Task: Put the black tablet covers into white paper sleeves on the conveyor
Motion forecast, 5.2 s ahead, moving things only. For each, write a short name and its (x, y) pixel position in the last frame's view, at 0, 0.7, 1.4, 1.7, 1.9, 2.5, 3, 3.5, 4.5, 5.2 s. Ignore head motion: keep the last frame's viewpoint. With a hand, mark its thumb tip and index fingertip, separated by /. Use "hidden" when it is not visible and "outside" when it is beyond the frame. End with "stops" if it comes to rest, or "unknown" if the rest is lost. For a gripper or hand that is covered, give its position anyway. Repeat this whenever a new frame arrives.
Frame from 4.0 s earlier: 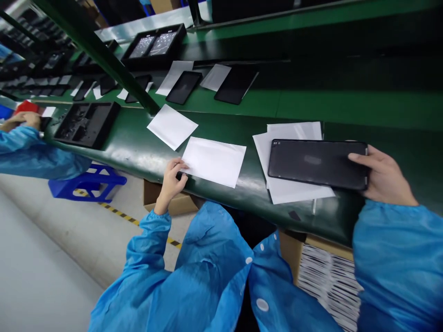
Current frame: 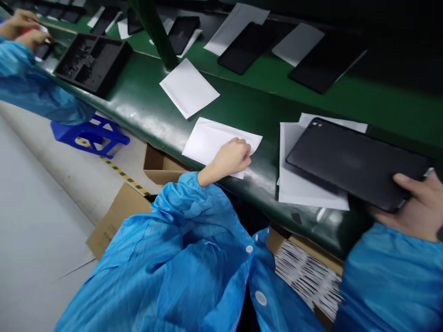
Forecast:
black tablet cover: (356, 164) (312, 164) (299, 198) (298, 195) (295, 206) hidden hidden hidden hidden hidden
white paper sleeve: (218, 146) (216, 147) (260, 143) (275, 171) (287, 189) (287, 193) (318, 169) (311, 162) (378, 199) (401, 207)
black tablet cover: (327, 61) (327, 61) (327, 61) (327, 61) (327, 61) (327, 61) (327, 61) (327, 61) outside outside
white paper sleeve: (298, 44) (298, 44) (298, 44) (298, 44) (298, 44) (298, 44) (298, 44) (298, 44) (298, 44) (376, 91)
stack of white paper sleeves: (315, 171) (315, 171) (315, 171) (315, 171) (315, 171) (315, 171) (315, 171) (330, 164) (361, 183) (376, 187)
left hand: (244, 156)/(245, 158) (243, 153)/(243, 154) (275, 174)/(263, 169) (287, 201)/(277, 190) (299, 212)/(282, 200) (251, 201)/(263, 183) (279, 151)/(282, 121) (360, 113)/(351, 116) (385, 87)/(393, 90) (340, 83)/(341, 67)
right hand: (394, 180)/(421, 178) (336, 179)/(357, 174) (319, 206)/(324, 202) (281, 190)/(291, 194) (290, 206)/(288, 214) (303, 221)/(286, 212) (325, 205)/(313, 207) (331, 175)/(351, 165) (344, 224)/(377, 214) outside

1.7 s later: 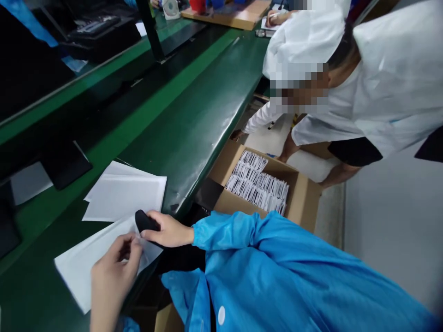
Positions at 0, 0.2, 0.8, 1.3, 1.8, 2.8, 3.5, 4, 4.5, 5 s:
white paper sleeve: (100, 258) (124, 243) (147, 226) (137, 198) (141, 195) (166, 165) (166, 162) stops
black tablet cover: (66, 163) (66, 163) (66, 163) (66, 163) (66, 163) (96, 142) (125, 142) (124, 148) (119, 147) (184, 197)
white paper sleeve: (30, 183) (30, 183) (30, 183) (30, 183) (30, 183) (30, 183) (101, 168) (88, 196) (62, 251) (108, 252)
stack of white paper sleeves: (125, 194) (125, 194) (125, 194) (125, 194) (143, 186) (159, 170) (156, 170) stops
left hand: (135, 242)/(134, 243) (142, 235)/(139, 241) (155, 258)/(138, 247) (116, 226)/(89, 222) (100, 175)/(106, 175) (92, 160)/(97, 156) (75, 181)/(61, 180) unknown
right hand: (131, 242)/(145, 226) (148, 233)/(159, 230) (162, 221)/(164, 226) (152, 206)/(165, 204) (143, 191)/(140, 179) (182, 182)/(174, 167) (136, 154)/(140, 150) (134, 150)/(137, 148) (138, 143)/(146, 156) (198, 203)/(198, 199)

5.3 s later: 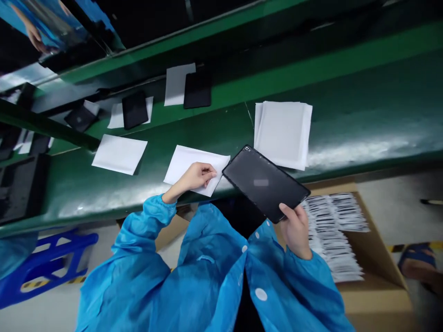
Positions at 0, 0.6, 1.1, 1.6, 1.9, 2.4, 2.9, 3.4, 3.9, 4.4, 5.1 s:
black tablet cover: (265, 184) (266, 186) (263, 196) hidden hidden hidden hidden hidden hidden hidden hidden
white paper sleeve: (195, 169) (196, 164) (236, 171) (231, 175) (255, 170) (290, 137) (299, 125) stops
black tablet cover: (197, 89) (197, 89) (197, 89) (197, 89) (197, 89) (197, 89) (197, 89) (251, 78) (242, 77) (271, 77) (277, 172)
white paper sleeve: (177, 84) (177, 84) (177, 84) (177, 84) (177, 84) (186, 76) (194, 68) (201, 72) (206, 66) (231, 123) (208, 147)
left hand: (220, 176)/(213, 178) (217, 174)/(217, 177) (249, 195)/(246, 199) (240, 195)/(239, 199) (199, 129)/(197, 128) unknown
right hand: (279, 202)/(277, 199) (276, 207)/(277, 206) (254, 206)/(255, 205) (246, 195)/(251, 196) (267, 186)/(274, 184) (293, 161)/(296, 166) (288, 152)/(284, 163) (262, 91)/(264, 91) (270, 70)/(263, 82) (298, 98)/(294, 100) (303, 199)/(295, 188)

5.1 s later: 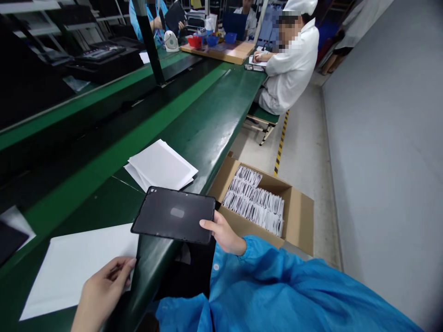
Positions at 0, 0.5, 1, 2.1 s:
black tablet cover: (174, 215) (190, 217) (197, 210) (197, 228)
white paper sleeve: (80, 267) (91, 255) (92, 267) (138, 238)
left hand: (140, 257)/(133, 266) (134, 258)/(133, 264) (135, 254)/(135, 256) (161, 259)/(162, 261)
right hand: (198, 221)/(197, 211) (199, 229)/(200, 217) (195, 232)/(195, 217) (181, 252)/(179, 249)

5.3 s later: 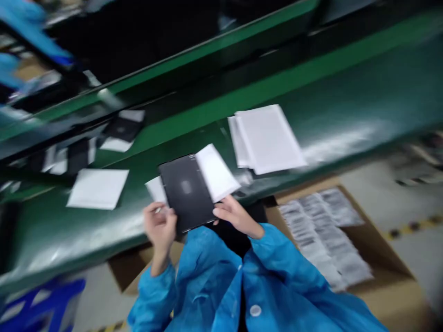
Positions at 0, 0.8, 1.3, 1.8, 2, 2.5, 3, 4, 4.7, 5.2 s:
black tablet cover: (187, 192) (177, 196) (190, 192) (232, 182) (238, 182) (223, 188) (245, 181) (194, 206) hidden hidden
white paper sleeve: (213, 173) (217, 177) (227, 176) (177, 192) (155, 200) (164, 197) (163, 200) (178, 183) (204, 193) (275, 142)
black tablet cover: (123, 129) (123, 129) (123, 129) (123, 129) (123, 129) (123, 129) (123, 129) (123, 129) (123, 129) (156, 113)
white paper sleeve: (117, 144) (117, 144) (117, 144) (117, 144) (117, 144) (117, 144) (117, 144) (117, 144) (117, 144) (158, 125)
left hand: (173, 208)/(163, 209) (179, 206)/(173, 199) (182, 203)/(182, 207) unknown
right hand: (211, 210)/(207, 199) (213, 213)/(219, 214) (218, 214)/(222, 212) (250, 196)/(251, 202) (245, 208)/(252, 199) (248, 203)/(249, 197) (275, 188)/(286, 189) (228, 204)/(236, 202) (217, 207)/(223, 207) (284, 162)/(286, 166)

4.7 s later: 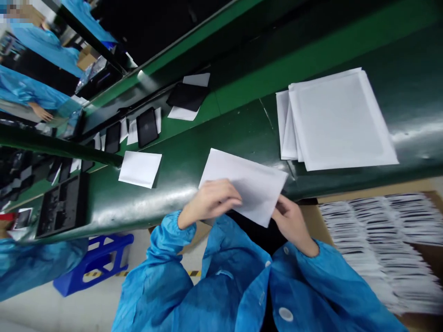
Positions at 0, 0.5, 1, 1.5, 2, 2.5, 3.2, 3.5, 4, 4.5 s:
white paper sleeve: (244, 185) (361, 127) (341, 117) stops
black tablet cover: (187, 96) (190, 91) (196, 92) (216, 141) (213, 126) (217, 133) (246, 167) (242, 174) (244, 186) hidden
white paper sleeve: (183, 113) (191, 106) (201, 99) (226, 116) (183, 172) (186, 181) (183, 186) (181, 182) (206, 183) (227, 176)
left hand: (238, 198)/(236, 199) (191, 107)/(187, 103) (196, 103)/(195, 105) (212, 162)/(217, 165) (198, 193)/(199, 199) (203, 190)/(202, 196) (204, 177)/(202, 182) (200, 175)/(199, 180) (231, 179)/(229, 184) (257, 196)/(253, 202)
right hand: (259, 204)/(263, 203) (371, 157)/(375, 163) unknown

